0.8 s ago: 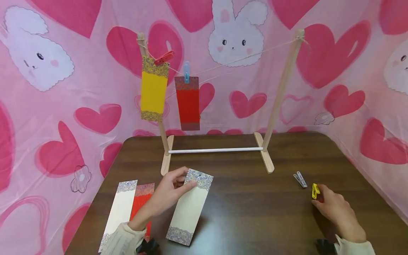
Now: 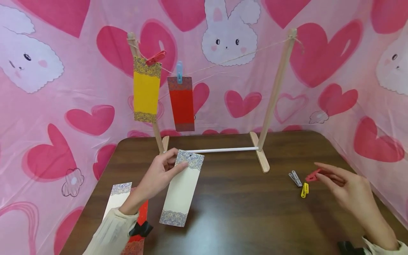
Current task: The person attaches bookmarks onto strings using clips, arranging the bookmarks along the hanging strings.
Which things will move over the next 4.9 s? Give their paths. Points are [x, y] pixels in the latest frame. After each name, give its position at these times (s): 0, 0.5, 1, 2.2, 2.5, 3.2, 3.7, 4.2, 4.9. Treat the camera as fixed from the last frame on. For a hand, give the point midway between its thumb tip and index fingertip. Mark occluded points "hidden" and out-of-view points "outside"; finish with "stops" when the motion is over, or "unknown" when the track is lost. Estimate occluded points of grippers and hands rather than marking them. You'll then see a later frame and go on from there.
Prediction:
cream bookmark with glitter ends: [182, 188] [193, 173] [204, 157] [213, 118] [213, 116] [211, 116] [210, 117] [212, 107] [212, 107]
red clip: [313, 176] [301, 152] [288, 129] [239, 63] [223, 58] [214, 74] [211, 82] [210, 75] [210, 75]
left hand: [185, 165] [197, 150] [208, 133] [209, 93] [209, 91] [207, 92] [206, 93] [201, 110] [186, 132]
right hand: [319, 172] [309, 154] [297, 132] [242, 57] [225, 50] [213, 65] [208, 73] [223, 60] [248, 98]

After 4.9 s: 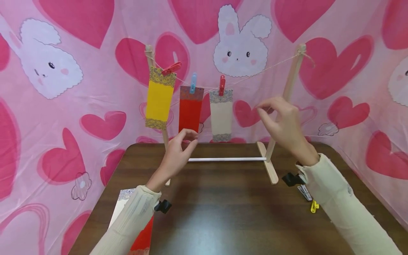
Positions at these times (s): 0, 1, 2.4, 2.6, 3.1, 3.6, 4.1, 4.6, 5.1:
red bookmark with glitter ends: [143, 234] [143, 234] [158, 225] [161, 223] [162, 226] [173, 212] [186, 202] [201, 172] [223, 155]
yellow clip: [314, 206] [314, 206] [317, 203] [317, 203] [317, 203] [317, 204] [325, 202] [336, 184] [336, 173]
left hand: [197, 139] [158, 195] [158, 225] [159, 224] [159, 223] [166, 209] [177, 199] [192, 171] [215, 153]
right hand: [260, 108] [305, 177] [321, 203] [321, 204] [319, 202] [316, 205] [327, 206] [341, 187] [342, 173]

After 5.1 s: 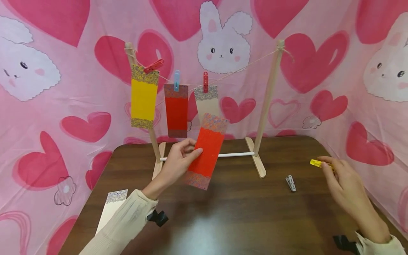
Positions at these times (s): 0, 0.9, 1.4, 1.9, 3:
red bookmark with glitter ends: [207, 151] [226, 126] [232, 118] [234, 116] [237, 113]
yellow clip: [317, 164] [305, 126] [284, 91] [255, 81] [232, 74]
left hand: [201, 151] [222, 124] [227, 117] [229, 116] [233, 117]
right hand: [324, 164] [311, 122] [286, 85] [255, 64] [231, 64]

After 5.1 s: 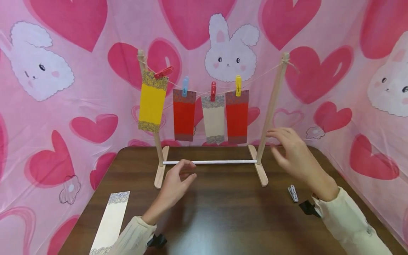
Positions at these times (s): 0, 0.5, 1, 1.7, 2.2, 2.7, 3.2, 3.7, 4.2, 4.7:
cream bookmark with glitter ends: [110, 225] [110, 225] [110, 225] [111, 226] [120, 228] [126, 227] [133, 218] [140, 210] [159, 206] [177, 202]
grey clip: [293, 193] [293, 193] [293, 193] [293, 193] [292, 194] [292, 193] [291, 192] [296, 189] [303, 193] [310, 200]
left hand: [196, 172] [172, 189] [142, 198] [112, 209] [118, 220] [126, 217] [131, 206] [136, 199] [155, 196] [174, 191]
right hand: [270, 141] [280, 169] [291, 187] [305, 196] [297, 199] [296, 202] [296, 200] [303, 197] [311, 194] [314, 195]

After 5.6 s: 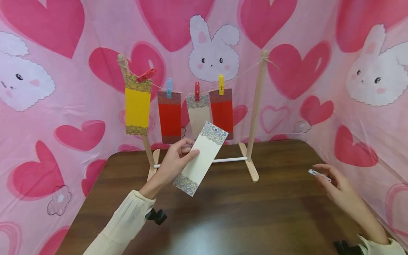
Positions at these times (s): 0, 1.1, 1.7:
cream bookmark with glitter ends: [201, 159] [233, 131] [251, 117]
grey clip: [319, 175] [295, 112] [275, 71]
left hand: [198, 150] [228, 124] [244, 113]
right hand: [317, 174] [299, 111] [278, 74]

